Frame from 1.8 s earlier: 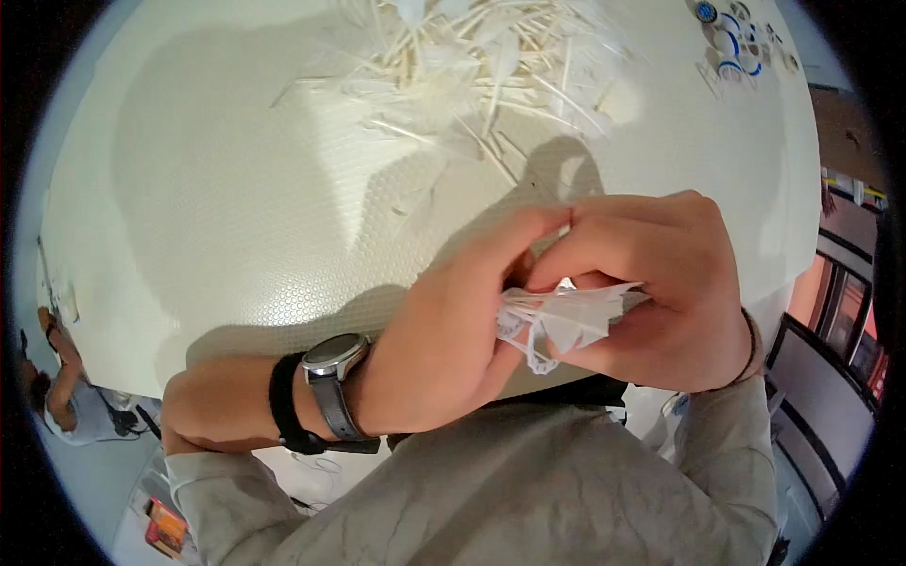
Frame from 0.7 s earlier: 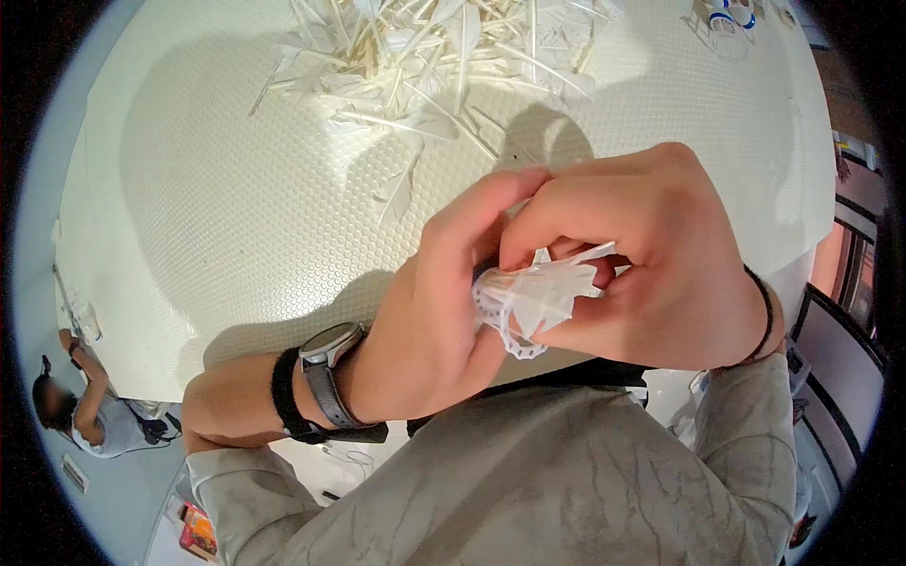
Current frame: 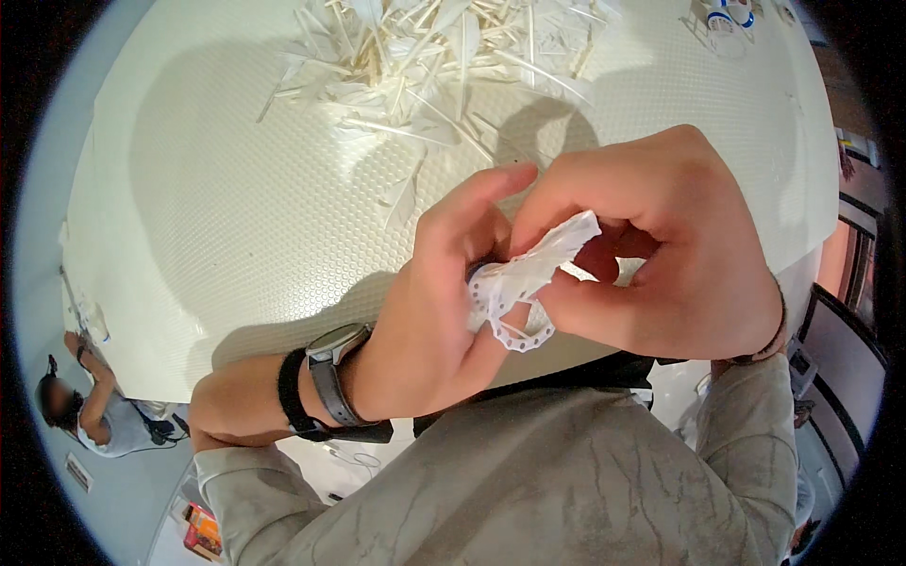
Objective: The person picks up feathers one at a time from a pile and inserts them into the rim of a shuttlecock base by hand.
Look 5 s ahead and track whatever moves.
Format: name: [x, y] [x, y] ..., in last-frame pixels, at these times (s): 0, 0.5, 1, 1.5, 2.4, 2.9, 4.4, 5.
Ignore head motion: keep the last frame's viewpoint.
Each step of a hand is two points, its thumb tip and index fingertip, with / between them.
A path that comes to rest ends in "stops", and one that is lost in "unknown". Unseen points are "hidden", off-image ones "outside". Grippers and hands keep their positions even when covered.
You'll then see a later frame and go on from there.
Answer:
white plastic shuttlecock base: [507, 304] [511, 304] [439, 340] [450, 323] [422, 253] [426, 310] [414, 261] [486, 282]
white feather: hidden hidden hidden hidden [533, 208] [478, 203] [531, 176] [587, 191]
left hand: [547, 330]/[491, 168] [549, 300]/[519, 167] [514, 328]/[500, 311] [521, 325]/[499, 298] [477, 252]/[481, 258] [488, 322]/[464, 311] [474, 255]/[475, 251] [522, 276]/[526, 250]
right hand: [558, 271]/[544, 252] [538, 284]/[542, 254] [548, 165]/[558, 140] [543, 149]/[562, 142] [577, 189]/[594, 181] [524, 221]/[535, 202] [543, 232]/[543, 186] [590, 214]/[593, 201]

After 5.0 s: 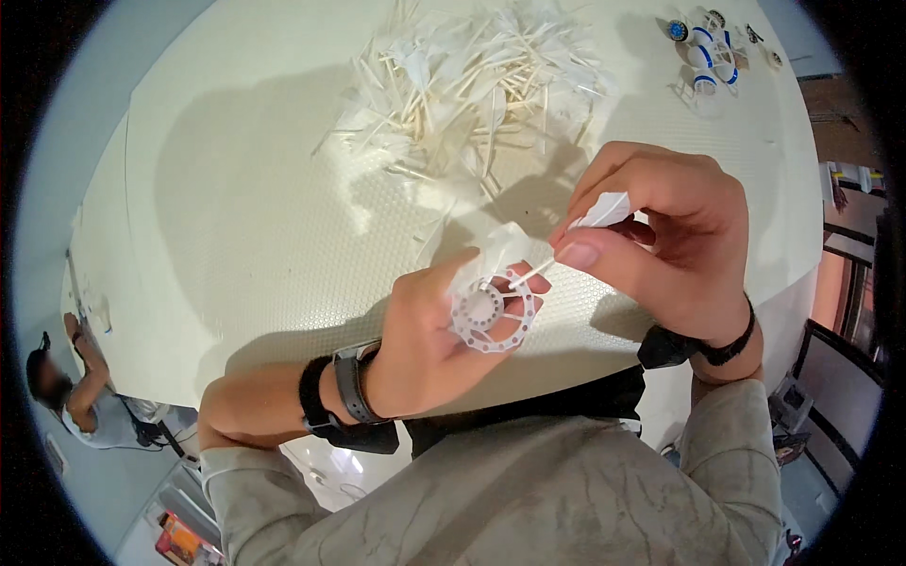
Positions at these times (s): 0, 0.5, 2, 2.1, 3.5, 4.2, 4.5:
white plastic shuttlecock base: [490, 310] [497, 313] [503, 331] [501, 331] [507, 338] [512, 343] [509, 351]
white feather: [578, 232] [574, 242] [594, 278] [594, 274] [554, 279] [546, 282] [550, 295]
left hand: [521, 305]/[526, 284] [522, 307]/[528, 283] [529, 315]/[530, 271] [530, 318]/[530, 274] [539, 341]/[546, 298] [544, 347]/[548, 306] [549, 348]/[547, 319]
right hand: [579, 251]/[582, 240] [576, 264]/[581, 243] [600, 299]/[616, 277] [601, 295]/[614, 272] [576, 277]/[583, 267] [572, 286]/[578, 270] [589, 288]/[591, 278]

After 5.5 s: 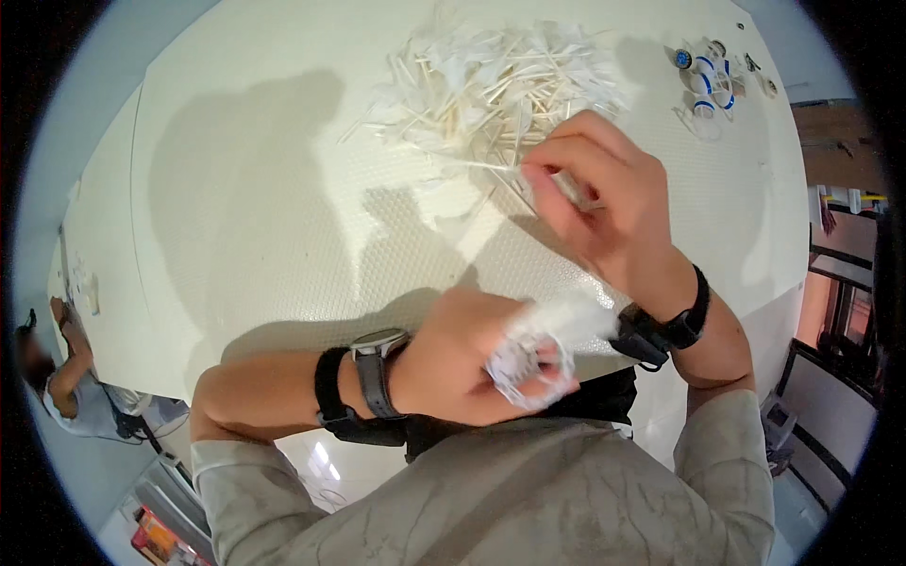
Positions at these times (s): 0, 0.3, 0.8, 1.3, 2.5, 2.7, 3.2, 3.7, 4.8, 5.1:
white plastic shuttlecock base: [528, 368] [436, 246] [455, 269] [464, 269] [513, 298] [514, 299] [523, 304] [525, 305] [533, 299] [548, 305]
white feather: [474, 166] [587, 206] [598, 261] [592, 222] [645, 233] [644, 240] [617, 228] [603, 245] [593, 243] [605, 260]
left hand: [558, 395]/[543, 370] [476, 244]/[497, 262] [507, 282]/[506, 288] [518, 274]/[518, 281] [539, 311]/[537, 267] [537, 308]/[536, 265] [548, 312]/[544, 266] [548, 314]/[548, 257] [553, 308]/[544, 261] [573, 313]/[558, 277]
right hand: [539, 177]/[541, 170] [588, 190]/[591, 190] [595, 247]/[600, 242] [590, 241]/[587, 226] [639, 243]/[639, 226] [641, 253]/[641, 235] [620, 251]/[620, 238] [601, 264]/[601, 246] [604, 270]/[610, 245] [625, 281]/[635, 260]

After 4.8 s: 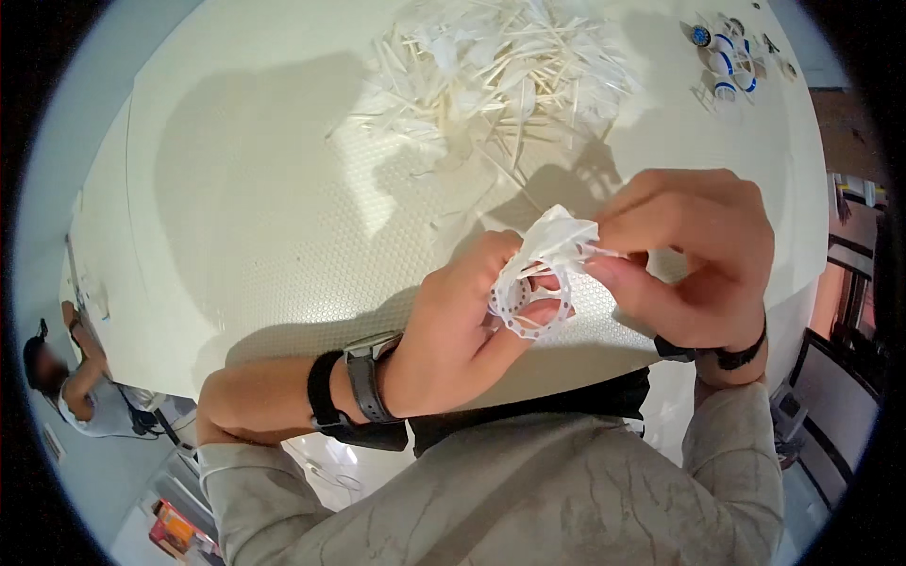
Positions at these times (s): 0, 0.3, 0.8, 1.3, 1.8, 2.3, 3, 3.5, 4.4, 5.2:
white plastic shuttlecock base: [528, 299] [544, 305] [554, 308] [556, 310] [579, 425] [574, 411] [503, 256] [496, 260] [508, 264] [512, 289]
white feather: [578, 255] [596, 271] [604, 266] hidden hidden hidden hidden hidden hidden hidden
white feather: [467, 216] [467, 216] [467, 216] [467, 216] [467, 216] [507, 233] [618, 154] [583, 167] [621, 177] [608, 230]
left hand: [549, 308]/[539, 258] [570, 314]/[555, 274] [584, 317]/[567, 277] [578, 316]/[564, 279] [585, 410]/[594, 386] [583, 411]/[598, 382] [547, 287]/[545, 256] [537, 287]/[547, 278] [549, 298]/[549, 264] [549, 313]/[550, 294]
right hand: [601, 272]/[607, 246] [624, 285]/[634, 263] [616, 279]/[619, 242] [627, 270]/[640, 216] [617, 217]/[620, 205] [550, 228]/[509, 195] [618, 186]/[598, 177] [605, 216]/[570, 188] [600, 212]/[607, 199] [612, 251]/[620, 226]

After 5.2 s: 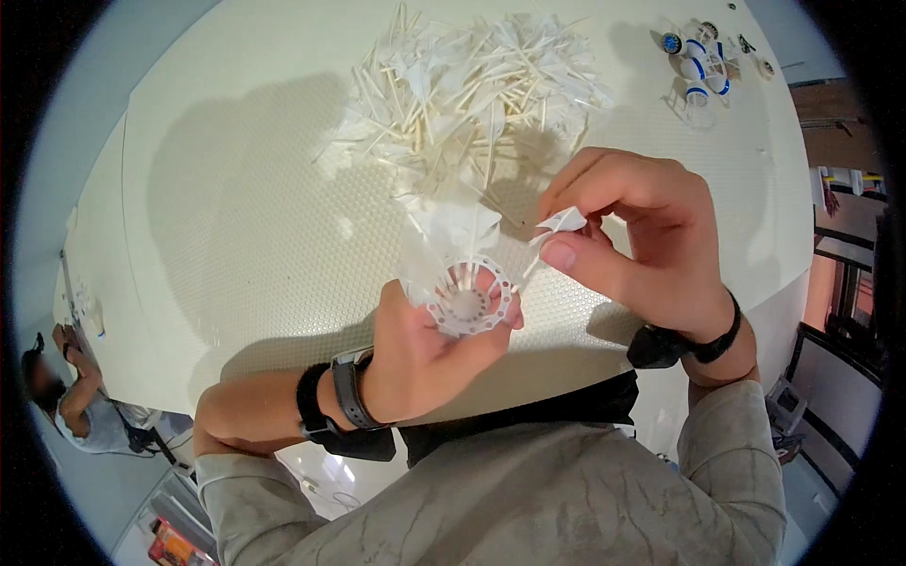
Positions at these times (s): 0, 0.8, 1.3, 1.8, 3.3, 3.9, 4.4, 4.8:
white plastic shuttlecock base: [469, 299] [498, 306] [499, 310] [507, 315] [507, 319] [508, 314] [537, 375] [539, 398]
white feather: [552, 236] [583, 230] [582, 262] [562, 267] [541, 257] [531, 258] hidden hidden
left hand: [506, 320]/[506, 302] [515, 322]/[509, 270] [518, 325]/[506, 264] [525, 324]/[515, 271] [521, 327]/[506, 277] [503, 334]/[504, 275] [532, 376]/[537, 338] [549, 398]/[533, 373]
right hand: [560, 257]/[565, 232] [593, 246]/[593, 216] [594, 272]/[598, 243] [585, 278]/[575, 248] [551, 284]/[559, 266] [563, 269]/[572, 257] [606, 268]/[610, 260] [533, 223]/[540, 204]

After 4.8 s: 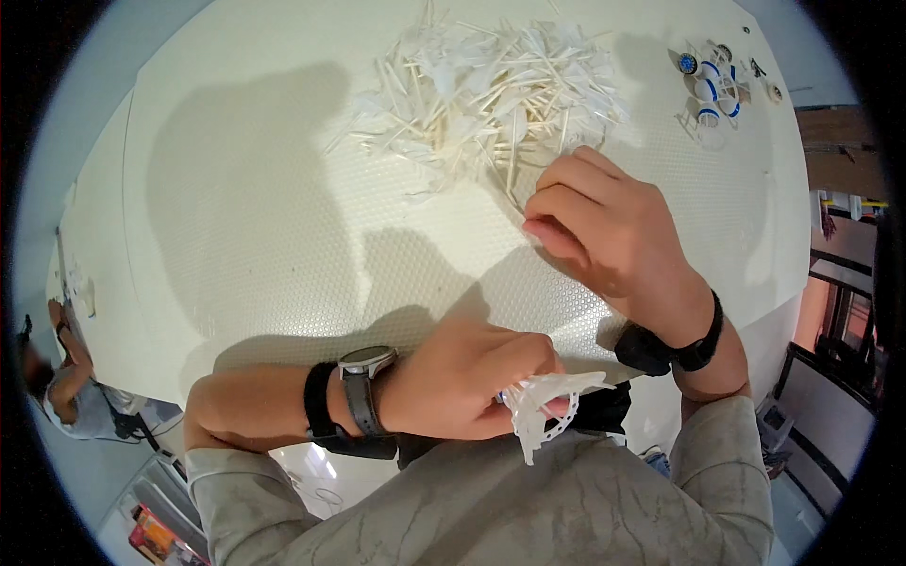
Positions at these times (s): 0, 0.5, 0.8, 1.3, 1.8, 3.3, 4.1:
white plastic shuttlecock base: [539, 408] [511, 369] [489, 315] [469, 299] [465, 297] [513, 329] [520, 332]
white feather: [503, 198] [515, 189] [561, 153] [560, 147] [574, 237] [597, 218] [608, 256]
left hand: [549, 408]/[536, 382] [540, 387]/[529, 354] [529, 343]/[501, 334] [517, 318]/[495, 311] [512, 307]/[509, 283] [539, 347]/[527, 316] [547, 358]/[541, 310]
right hand: [543, 233]/[552, 215] [563, 215]/[571, 196] [578, 191]/[573, 189] [572, 219]/[563, 192] [547, 286]/[527, 250] [592, 234]/[617, 228] [593, 286]/[615, 253]

